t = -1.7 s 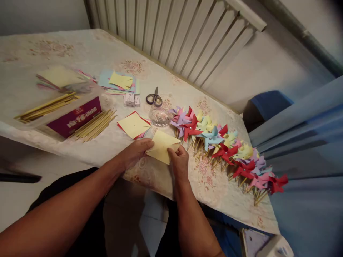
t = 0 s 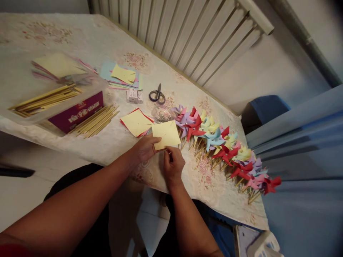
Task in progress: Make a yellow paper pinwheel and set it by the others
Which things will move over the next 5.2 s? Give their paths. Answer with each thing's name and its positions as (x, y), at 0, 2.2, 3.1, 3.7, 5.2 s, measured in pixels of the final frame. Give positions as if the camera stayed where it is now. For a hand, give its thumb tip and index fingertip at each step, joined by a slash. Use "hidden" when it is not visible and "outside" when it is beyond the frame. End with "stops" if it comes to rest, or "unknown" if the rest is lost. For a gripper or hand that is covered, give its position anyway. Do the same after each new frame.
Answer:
yellow paper pinwheel sheet: (166, 136) (171, 138) (173, 149) (175, 143) (163, 136)
left hand: (164, 139)/(167, 132) (170, 144)/(172, 143) (169, 154)/(172, 152) (173, 149)/(174, 149) (163, 137)/(162, 139)

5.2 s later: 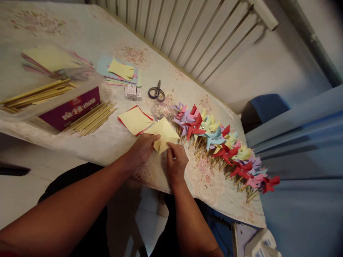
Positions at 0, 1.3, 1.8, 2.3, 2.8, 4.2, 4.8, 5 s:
yellow paper pinwheel sheet: (162, 134) (167, 136) (167, 137) (168, 138) (168, 137) (169, 150) (177, 142) (175, 143)
left hand: (162, 136)/(162, 138) (166, 142)/(166, 144) (168, 143)/(163, 148) (168, 144)/(165, 149) (168, 142)/(165, 147) (167, 153)/(165, 153) (173, 148)/(175, 148) (173, 146)/(175, 147)
right hand: (171, 149)/(166, 144) (169, 143)/(167, 148) (169, 143)/(168, 149) (170, 143)/(168, 149) (177, 143)/(176, 146) (166, 152)/(166, 147) (175, 144)/(173, 141) (173, 144)/(172, 141)

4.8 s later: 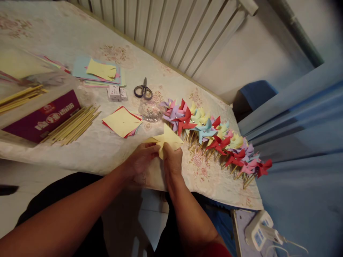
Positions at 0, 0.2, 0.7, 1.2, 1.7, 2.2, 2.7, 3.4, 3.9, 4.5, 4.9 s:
yellow paper pinwheel sheet: (167, 140) (165, 141) (163, 140) (151, 134) (153, 135) (156, 136) (158, 136) (158, 136) (157, 141) (158, 152) (158, 151)
left hand: (162, 147)/(165, 146) (163, 144)/(165, 145) (161, 143)/(162, 144) (148, 135)/(149, 137) (150, 137)/(149, 140) (155, 141)/(154, 146) (155, 142)/(152, 146) (155, 142)/(153, 146) (154, 142)/(153, 143) (153, 155)/(156, 154) (155, 150)/(157, 150)
right hand: (165, 142)/(164, 139) (163, 142)/(162, 140) (161, 142)/(161, 140) (169, 145)/(169, 143) (157, 148)/(153, 145) (156, 143)/(156, 148) (159, 143)/(159, 148) (158, 143)/(157, 148) (171, 140)/(171, 139) (156, 152)/(158, 151) (157, 150)/(159, 150)

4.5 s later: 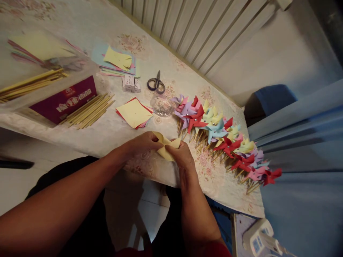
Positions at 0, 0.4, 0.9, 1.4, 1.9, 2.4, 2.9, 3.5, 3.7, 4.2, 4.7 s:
yellow paper pinwheel sheet: (167, 146) (167, 145) (172, 136) (169, 136) (168, 136) (162, 131) (160, 130) (162, 131) stops
left hand: (163, 148)/(165, 147) (166, 143)/(166, 144) (169, 141)/(170, 141) (170, 138)/(171, 139) (169, 138)/(170, 139) (163, 132)/(164, 131) (160, 130)/(159, 130) (162, 131)/(160, 132) (163, 133)/(162, 134) (166, 135)/(164, 138) (165, 135)/(162, 139)
right hand: (165, 146)/(166, 145) (165, 144)/(167, 144) (171, 137)/(171, 135) (168, 137)/(169, 137) (168, 137)/(169, 137) (179, 141)/(180, 138) (165, 143)/(162, 138) (166, 143)/(162, 139) (164, 140)/(163, 141) (167, 138)/(167, 142) (167, 139)/(167, 142)

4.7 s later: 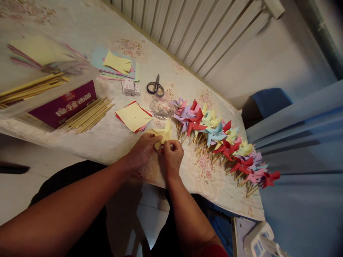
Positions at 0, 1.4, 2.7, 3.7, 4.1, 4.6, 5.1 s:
yellow paper pinwheel sheet: (163, 136) (166, 141) (157, 137) (155, 137) (154, 134) stops
left hand: (165, 139)/(162, 143) (164, 145)/(165, 146) (156, 140)/(156, 140) (153, 139)/(152, 140) (151, 136)/(151, 137) (154, 136)/(150, 139) (156, 136)/(151, 138)
right hand: (167, 142)/(167, 145) (166, 145)/(165, 147) (173, 104)/(172, 106) (162, 105)/(161, 105) (179, 119)/(178, 124) (175, 161)/(173, 161) (175, 160)/(172, 160)

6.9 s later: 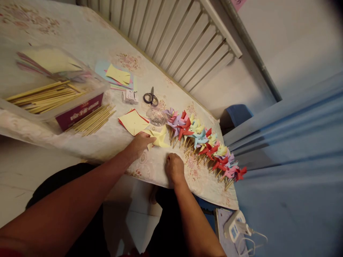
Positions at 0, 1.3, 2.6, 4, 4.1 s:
yellow paper pinwheel sheet: (159, 138) (163, 140) stops
left hand: (159, 140)/(156, 141) (162, 140)/(159, 141) (165, 142)/(161, 143) stops
right hand: (170, 159)/(167, 160) (170, 158)/(169, 158) (170, 158)/(169, 158) (167, 144)/(166, 147) (167, 144)/(166, 147)

